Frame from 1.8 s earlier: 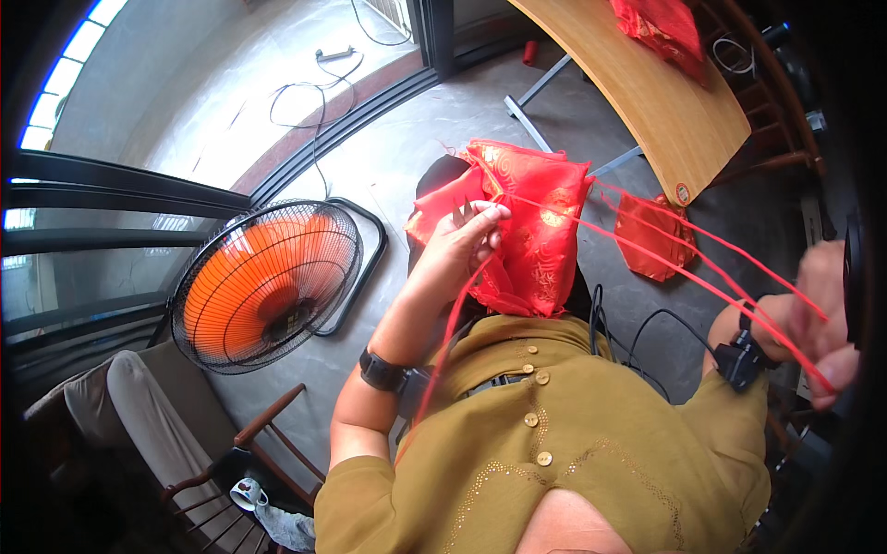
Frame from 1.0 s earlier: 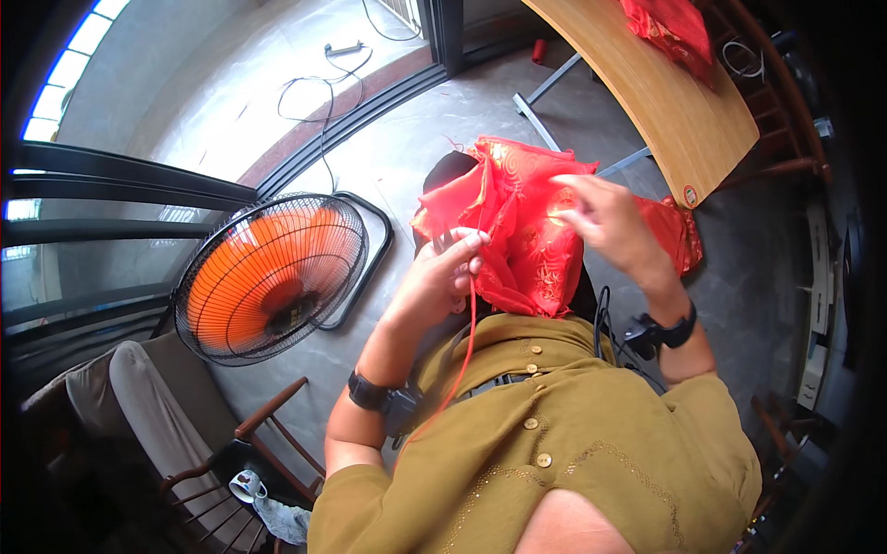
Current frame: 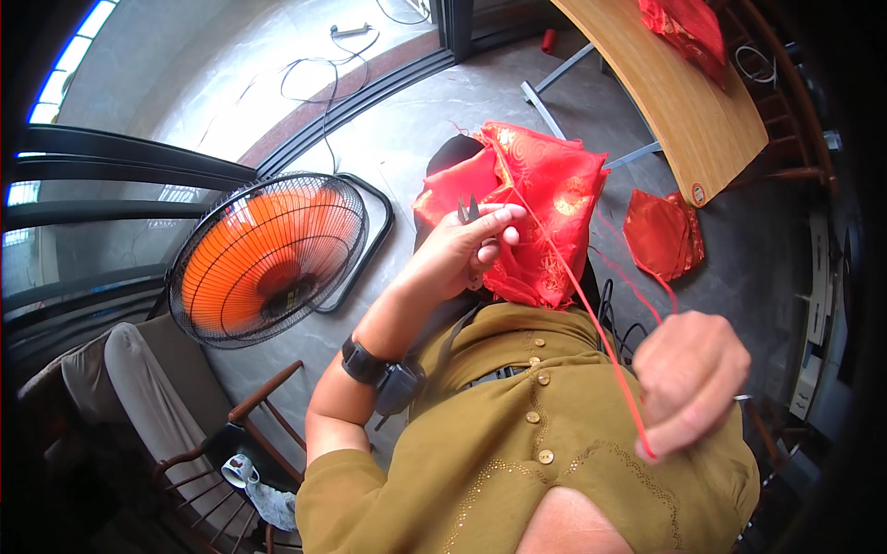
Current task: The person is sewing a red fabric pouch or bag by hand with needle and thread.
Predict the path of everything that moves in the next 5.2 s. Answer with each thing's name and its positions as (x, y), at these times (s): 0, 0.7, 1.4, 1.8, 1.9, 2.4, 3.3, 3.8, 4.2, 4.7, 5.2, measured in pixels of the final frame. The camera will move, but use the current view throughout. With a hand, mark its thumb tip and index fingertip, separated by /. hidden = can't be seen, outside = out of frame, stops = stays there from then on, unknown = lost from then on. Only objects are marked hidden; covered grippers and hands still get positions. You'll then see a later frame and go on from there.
red and gold fabric pouch: (524, 215) (532, 221) (513, 236) (512, 240) (512, 241) (520, 244) (515, 247) (515, 256) (511, 254) (512, 205) (496, 186)
small metal thread snips: (468, 212) (478, 206) (418, 210) (430, 201) (432, 197) (429, 183) (429, 193) (436, 191) (432, 202) (423, 213) (414, 224)
red thread: (582, 298) (684, 275) (545, 217) (456, 190) (458, 187) (462, 189) (471, 194) (468, 202) (475, 207) (458, 245) (448, 243)
left hand: (510, 209)/(520, 215) (524, 200)/(530, 202) (447, 203)/(466, 204) (462, 194)/(473, 194) (467, 190)/(473, 192) (462, 185)/(470, 198) (477, 201)/(473, 194) (474, 197)/(473, 186) (472, 203)/(473, 203) (446, 210)/(449, 217) (436, 232)/(433, 234)
right hand: (662, 445)/(647, 437) (813, 332)/(811, 332) (498, 187)/(502, 171) (484, 181)/(485, 184) (481, 181)/(483, 185) (464, 165)/(463, 168) (499, 200)/(494, 205) (485, 211)/(486, 211) (495, 219)/(494, 220) (474, 279)/(473, 274) (486, 234)/(492, 229)

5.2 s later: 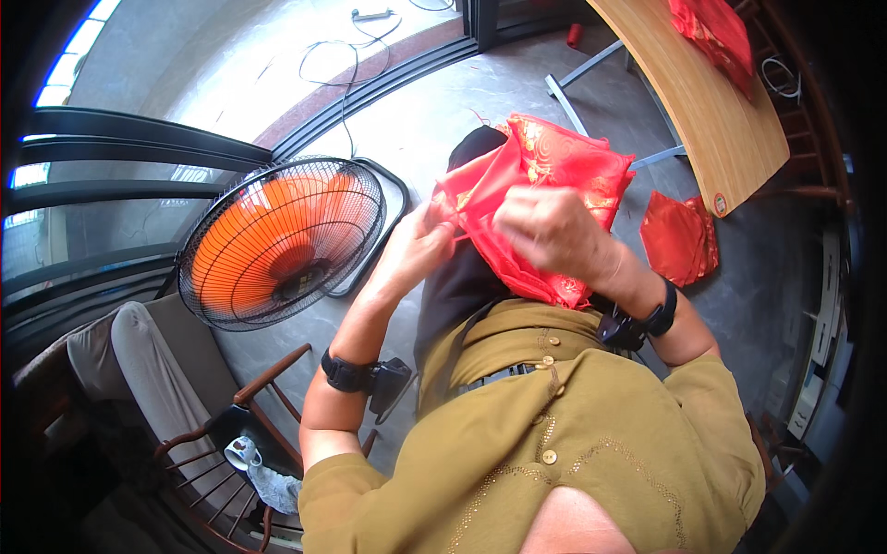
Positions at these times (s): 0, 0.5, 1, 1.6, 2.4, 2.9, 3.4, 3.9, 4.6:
red and gold fabric pouch: (520, 180) (507, 215) (524, 185) (528, 242) (509, 229) (523, 251) (528, 212) (534, 211) (528, 239)
small metal thread snips: (435, 214) (425, 223) (428, 225) (427, 227) (425, 230) (428, 233) (426, 235) (434, 223) (432, 227)
red thread: (468, 235) (463, 218) hidden hidden (464, 218) (544, 183) (641, 145) (723, 243) hidden
left hand: (456, 222)/(453, 225) (459, 221)/(456, 229) (464, 224)/(461, 234) (474, 230)/(472, 235) (462, 225)/(461, 235) (470, 230)/(469, 235) (465, 230)/(464, 235) (469, 223)/(466, 226) (470, 223)/(468, 225)
right hand: (508, 229)/(515, 224) (520, 196)/(514, 185) (501, 220)/(499, 214) (478, 214)/(471, 215) (509, 211)/(511, 209) (483, 215)/(473, 202) (717, 102)/(719, 90) unknown

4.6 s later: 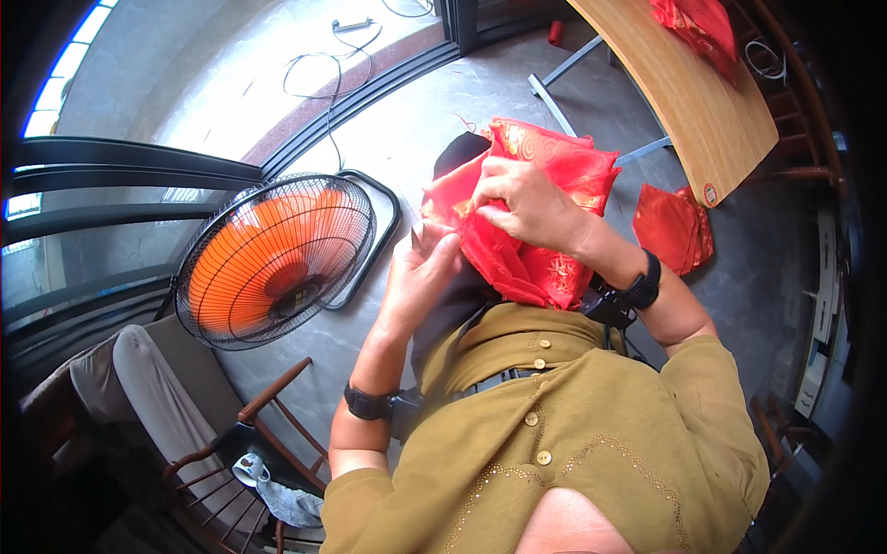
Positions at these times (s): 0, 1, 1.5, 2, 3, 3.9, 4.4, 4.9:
red and gold fabric pouch: (516, 247) (521, 218) (520, 215) (521, 223) (520, 221) (499, 216) (513, 219) (517, 221)
small metal thread snips: (420, 241) (421, 237) (419, 235) (398, 234) (410, 235) (393, 220) (401, 223) (413, 227)
red thread: hidden (545, 188) (640, 171) (513, 217) (663, 191) (604, 193) (514, 200) (618, 154)
left hand: (457, 235)/(455, 236) (457, 232)/(453, 236) (453, 232)/(451, 236) (433, 227)/(432, 232) (444, 229)/(443, 236) (426, 212)/(428, 214) (435, 216)/(436, 224) (451, 220)/(450, 225)
right hand: (487, 205)/(488, 197) (580, 178)/(571, 162) (667, 179)/(666, 155) (584, 219)/(584, 209) (831, 202)/(835, 193) (518, 256)/(521, 242) (593, 210)/(592, 215) (676, 133)/(666, 148)

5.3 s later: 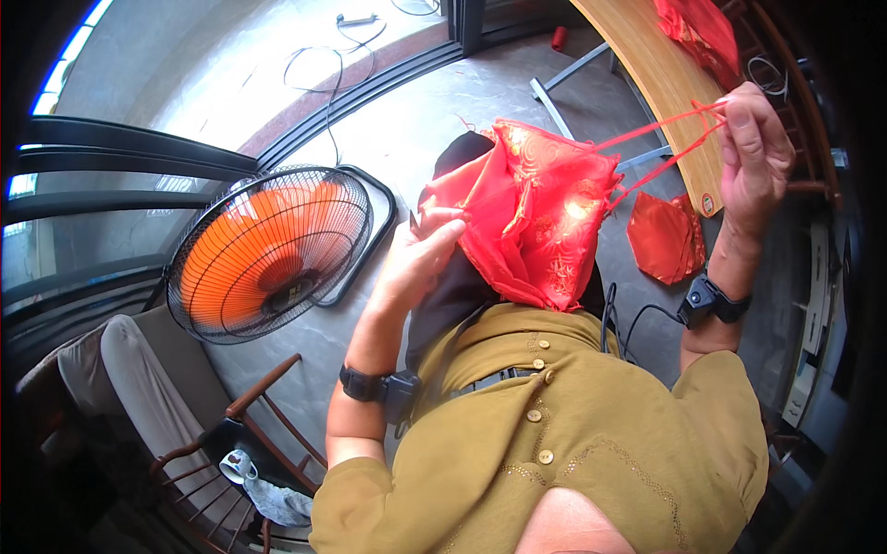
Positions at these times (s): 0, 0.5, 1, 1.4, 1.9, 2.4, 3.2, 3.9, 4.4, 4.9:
small metal thread snips: (416, 224) (474, 223) (535, 224) (555, 235) (551, 266) (547, 296) (616, 246) (398, 204) (447, 200) (490, 198)
red thread: (651, 132) (674, 160) (685, 298) (674, 343) (574, 226) (619, 219) (617, 226) (639, 248) (596, 230) (534, 207)
sewing needle: (762, 204) (800, 228) hidden hidden hidden hidden hidden hidden hidden hidden
left hand: (460, 225)/(465, 221) (464, 207)/(467, 211) (568, 224)/(576, 231) (580, 229)/(596, 241) (586, 250)/(588, 260) (581, 253)/(589, 246) (630, 253)/(626, 257) (444, 212)/(444, 203) (478, 194)/(476, 180) (523, 201)/(525, 197)
right hand: (737, 110)/(724, 107) (778, 146)/(771, 144) (758, 428)/(766, 414) (718, 285)/(722, 282) (576, 205)/(574, 196) (632, 221)/(628, 229) (641, 245)/(641, 248) (702, 239)/(713, 213) (537, 214)/(534, 196) (554, 216)/(557, 213)

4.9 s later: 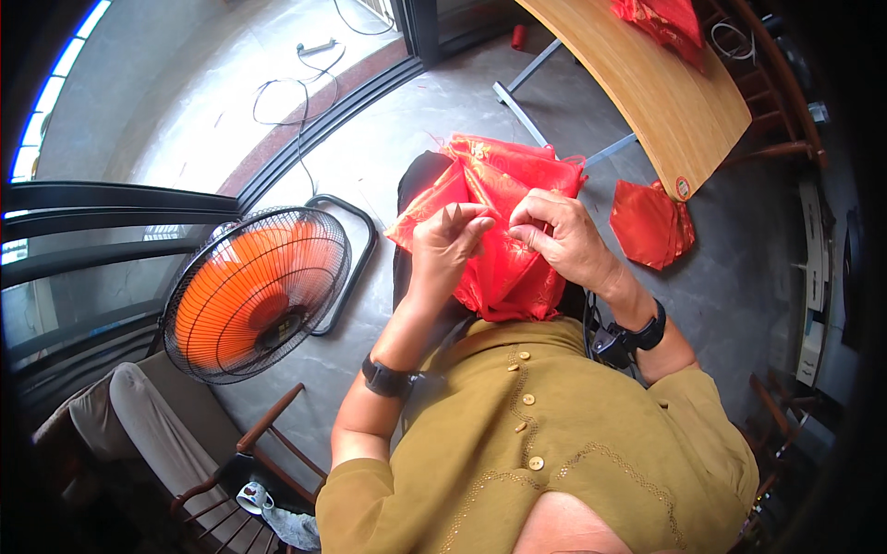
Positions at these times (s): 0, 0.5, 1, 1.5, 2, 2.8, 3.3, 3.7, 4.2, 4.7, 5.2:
red and gold fabric pouch: (499, 242) (491, 247) (490, 248) (490, 249) (490, 250) (489, 252) (488, 256) stops
small metal thread snips: (452, 219) hidden hidden hidden hidden hidden hidden (426, 223) stops
red thread: (496, 222) (491, 217) (489, 218) (488, 214) (488, 213) (484, 216) stops
left hand: (485, 217)/(487, 212) (482, 223)/(481, 214) (481, 223)/(476, 213) (478, 222)/(475, 213) (478, 221)/(474, 213) (476, 224)/(473, 218) (476, 223)/(475, 216) (473, 221)/(471, 214) stops
right hand: (518, 229)/(520, 225) (513, 233)/(509, 227) (509, 231)/(507, 224) (511, 233)/(513, 233) (509, 234)/(514, 236) (503, 230)/(509, 230) (500, 226)/(503, 226) (499, 226)/(506, 226) (503, 233)/(497, 223) stops

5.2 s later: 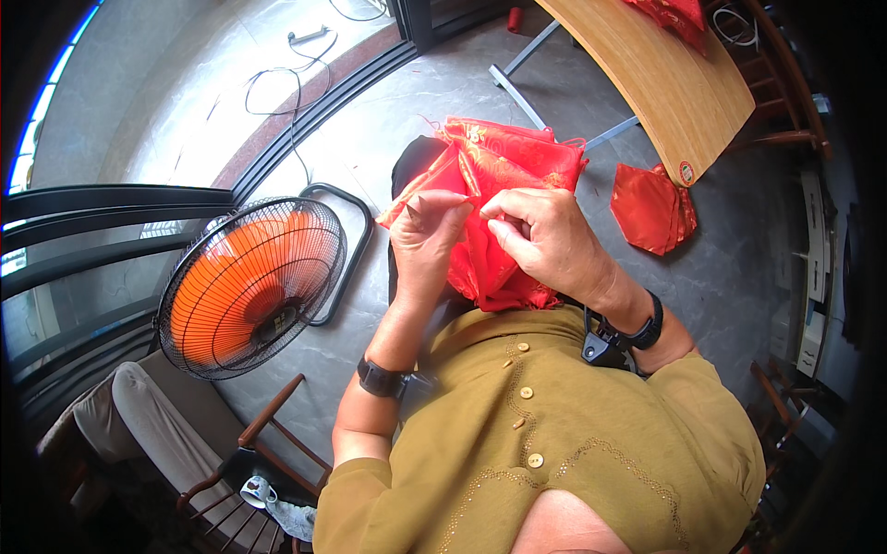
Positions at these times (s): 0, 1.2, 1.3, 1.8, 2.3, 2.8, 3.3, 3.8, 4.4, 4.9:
red and gold fabric pouch: (482, 247) (480, 248) (480, 248) (479, 248) (480, 249) (497, 250) (499, 237) (523, 208) (483, 225) (468, 213)
small metal thread snips: (413, 212) (412, 212) (412, 211) (410, 207) (411, 212) (419, 215) (428, 225) (467, 225) (384, 255) (346, 258)
red thread: (474, 202) (473, 201) (473, 201) (472, 199) (471, 200) (470, 232) (448, 197) (591, 83) (452, 260) (436, 268)
left hand: (464, 208)/(460, 202) (461, 209)/(459, 205) (462, 208)/(460, 204) (459, 204)/(455, 198) (462, 208)/(459, 201) (464, 205)/(467, 198) (468, 209)/(468, 193) (506, 218)/(514, 225) (422, 258)/(435, 262) (365, 255)/(389, 254)
right hand: (501, 220)/(495, 214) (496, 210)/(502, 217) (497, 209)/(503, 216) (497, 210)/(501, 217) (493, 208)/(497, 212) (472, 184)/(476, 180) (423, 168)/(430, 169) (786, 106)/(772, 56) (719, 84)/(714, 80) (495, 257)/(490, 241)

